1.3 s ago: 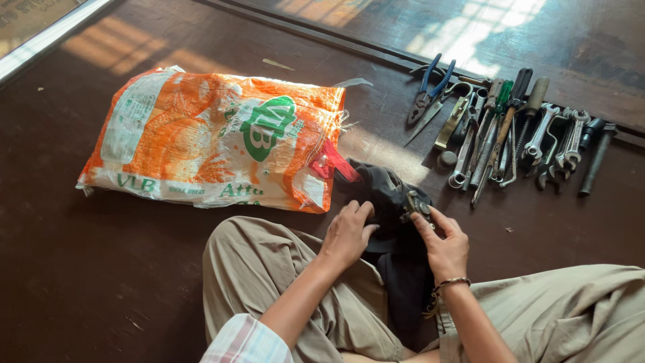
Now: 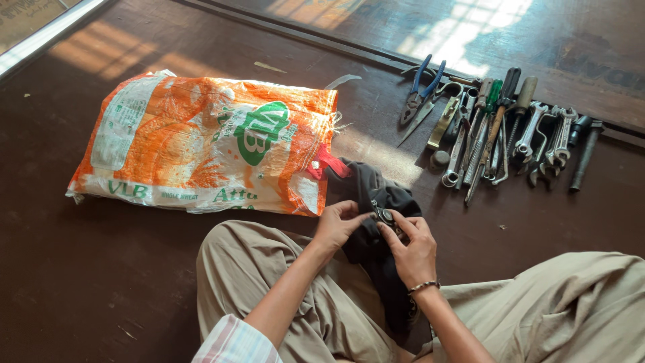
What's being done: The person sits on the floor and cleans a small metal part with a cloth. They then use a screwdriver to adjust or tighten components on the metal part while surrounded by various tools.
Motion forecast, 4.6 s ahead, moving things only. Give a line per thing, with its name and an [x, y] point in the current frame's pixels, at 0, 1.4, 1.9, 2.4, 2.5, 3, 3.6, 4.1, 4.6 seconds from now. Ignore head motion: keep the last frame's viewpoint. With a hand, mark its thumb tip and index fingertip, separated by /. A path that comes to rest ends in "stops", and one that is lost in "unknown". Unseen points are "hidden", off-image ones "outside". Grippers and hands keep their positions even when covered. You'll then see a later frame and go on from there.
small metal part: [385, 219] [363, 217] [361, 218] [363, 228] [362, 228] [364, 219] [363, 222] stops
black cloth: [383, 247] [381, 247] [372, 245] [371, 247] [370, 245] [387, 243] [373, 250] [370, 255] [375, 256]
left hand: [370, 213]/[364, 217] [355, 196]/[371, 207] [355, 200]/[362, 207] [361, 206]/[367, 211] [359, 206]/[366, 211] [355, 200]/[368, 210] [356, 204]/[366, 211] stops
right hand: [382, 226]/[391, 209] [386, 220]/[409, 197] [373, 222]/[378, 211] [377, 217]/[381, 208] [375, 222]/[375, 212] [413, 208]/[418, 210] [378, 224]/[379, 210] [363, 234]/[371, 214] [369, 234]/[373, 222]

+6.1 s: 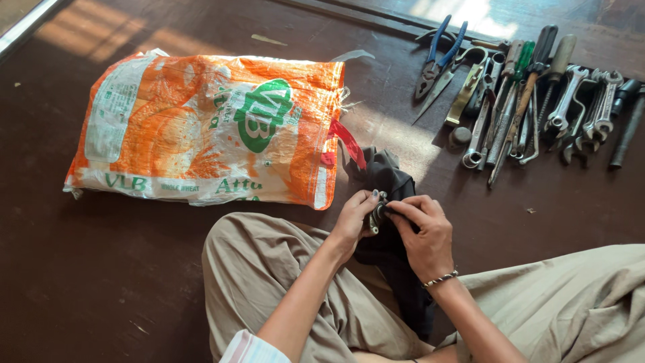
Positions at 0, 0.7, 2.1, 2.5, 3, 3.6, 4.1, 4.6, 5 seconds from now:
small metal part: [377, 214] [374, 215] [359, 199] [367, 212] [370, 210] [364, 208] [373, 216] [373, 212] [364, 208]
black cloth: [391, 245] [387, 245] [380, 242] [378, 244] [378, 244] [382, 240] stops
left hand: [375, 194]/[379, 204] [374, 193]/[379, 203] [348, 177]/[359, 185] [364, 185]/[373, 198] [367, 191]/[373, 198] [359, 189]/[370, 198] [369, 198]/[383, 196] [371, 196]/[384, 194] [363, 191]/[374, 189]
right hand: [393, 215]/[392, 203] [390, 218]/[389, 207] [381, 228]/[372, 219] [374, 222]/[380, 206] [376, 228]/[378, 221] [391, 215]/[391, 207] [390, 218]/[385, 202] [404, 208]/[404, 194] [394, 220]/[389, 208]

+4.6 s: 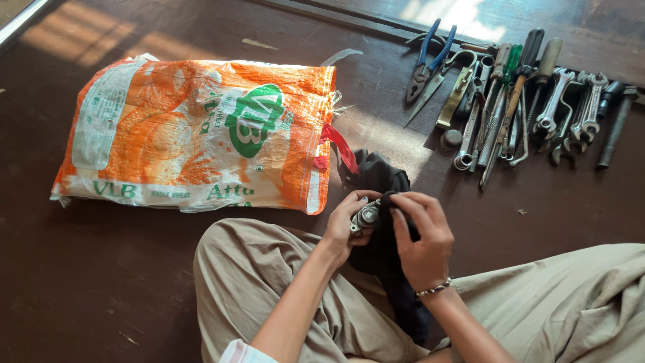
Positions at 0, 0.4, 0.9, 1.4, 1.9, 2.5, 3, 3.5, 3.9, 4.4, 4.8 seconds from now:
black cloth: [383, 245] [378, 246] [379, 247] [386, 246] [388, 247] [384, 250] [388, 250] [394, 243] [395, 244] [397, 245] [384, 251]
left hand: [365, 200]/[378, 198] [357, 195]/[368, 193] [365, 202]/[375, 201] [366, 203]/[379, 199] [370, 207]/[382, 201] [364, 200]/[370, 180] [363, 199]/[367, 180] [360, 181]/[372, 189] [375, 190]/[375, 192] [382, 207]/[371, 184] [355, 182]/[377, 193]
right hand: [398, 211]/[398, 198] [387, 224]/[383, 212] [385, 216]/[382, 203] [400, 211]/[401, 196] [395, 214]/[395, 200] [378, 220]/[393, 201] [376, 224]/[390, 215] [412, 202]/[418, 197] [414, 200]/[417, 198] [409, 202]/[414, 199] [388, 215]/[382, 203]

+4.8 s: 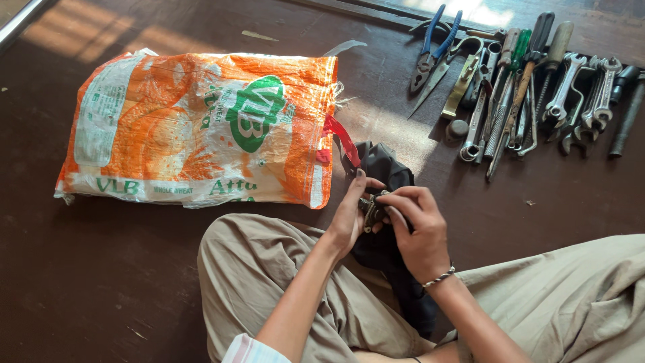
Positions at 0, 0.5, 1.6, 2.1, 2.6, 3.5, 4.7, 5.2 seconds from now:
small metal part: [372, 208] [368, 207] [375, 219] [374, 218] [375, 213] [369, 189] [361, 188] [371, 199]
black cloth: [388, 245] [388, 244] [390, 243] [388, 246] [402, 239] [393, 237] [388, 238] [386, 243]
left hand: [357, 176]/[380, 186] [363, 187]/[374, 184] [378, 201]/[384, 194] [374, 191]/[382, 190] [373, 193]/[383, 190] [356, 183]/[366, 169] [346, 172]/[362, 171] [359, 177]/[376, 182]
right hand: [391, 209]/[384, 196] [399, 209]/[393, 198] [399, 208]/[390, 191] [392, 208]/[384, 194] [409, 199]/[407, 186] [400, 202]/[403, 188] [388, 210]/[388, 200] [382, 211]/[382, 201]

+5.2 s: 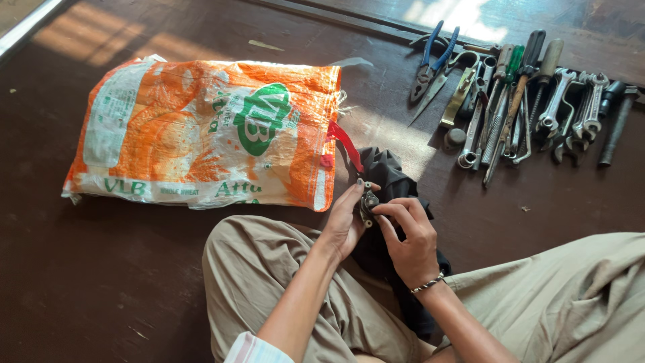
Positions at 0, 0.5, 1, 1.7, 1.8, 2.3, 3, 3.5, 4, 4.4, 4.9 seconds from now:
small metal part: [369, 204] [359, 211] [355, 203] [376, 211] [376, 212] [368, 206] [374, 213] [376, 219] [368, 208] [386, 208] [375, 195]
black cloth: [383, 247] [393, 244] [378, 245] [386, 246] [385, 248] [397, 238] [388, 247] [390, 250] [389, 244] [391, 244] [383, 245]
left hand: [357, 182]/[373, 187] [359, 185]/[378, 192] [346, 185]/[355, 179] [372, 195]/[383, 188] [375, 196]/[382, 189] [365, 193]/[369, 182] [373, 196]/[381, 188] [376, 195]/[386, 196] [362, 191]/[378, 200] [380, 192]/[383, 204] [365, 190]/[374, 184]
right hand: [380, 216]/[380, 206] [403, 204]/[405, 194] [376, 228]/[372, 220] [383, 212]/[384, 196] [384, 212]/[387, 199] [431, 196]/[428, 213] [388, 214]/[394, 206] [390, 208]/[396, 213] [388, 205]/[397, 211] [406, 199]/[415, 206] [386, 214]/[391, 195]

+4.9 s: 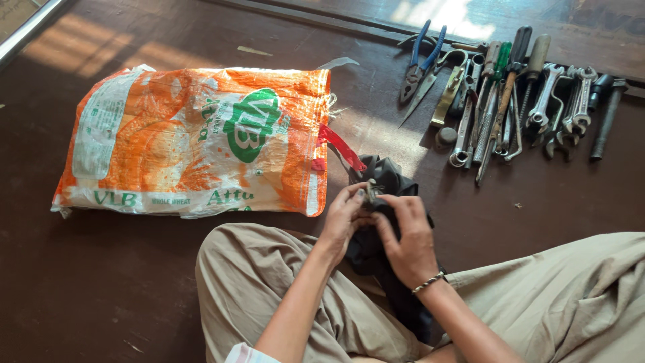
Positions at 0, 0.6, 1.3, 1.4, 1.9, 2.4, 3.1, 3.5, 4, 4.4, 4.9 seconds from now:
small metal part: [369, 198] [372, 199] [361, 214] [360, 214] [363, 210] [368, 221] [374, 202] [367, 203] [370, 198] [369, 205] [357, 211]
black cloth: [377, 247] [382, 247] [384, 247] [384, 247] [393, 240] [395, 248] [393, 243] [392, 245] [395, 242] [394, 240] [392, 237]
left hand: [359, 193]/[368, 186] [360, 198]/[368, 190] [356, 195]/[366, 192] [356, 198]/[366, 194] [352, 198]/[369, 192] [361, 202]/[375, 193] [362, 189]/[374, 195] [356, 190]/[365, 193] [354, 195]/[355, 172] [363, 192]/[380, 190] [356, 187]/[363, 187]
right hand: [379, 217]/[384, 197] [385, 212]/[395, 208] [382, 219]/[377, 192] [379, 217]/[378, 196] [415, 194]/[427, 191] [386, 217]/[381, 206] [397, 202]/[403, 194] [387, 208]/[397, 209] [401, 201]/[404, 191] [402, 199]/[398, 198] [407, 195]/[405, 195]

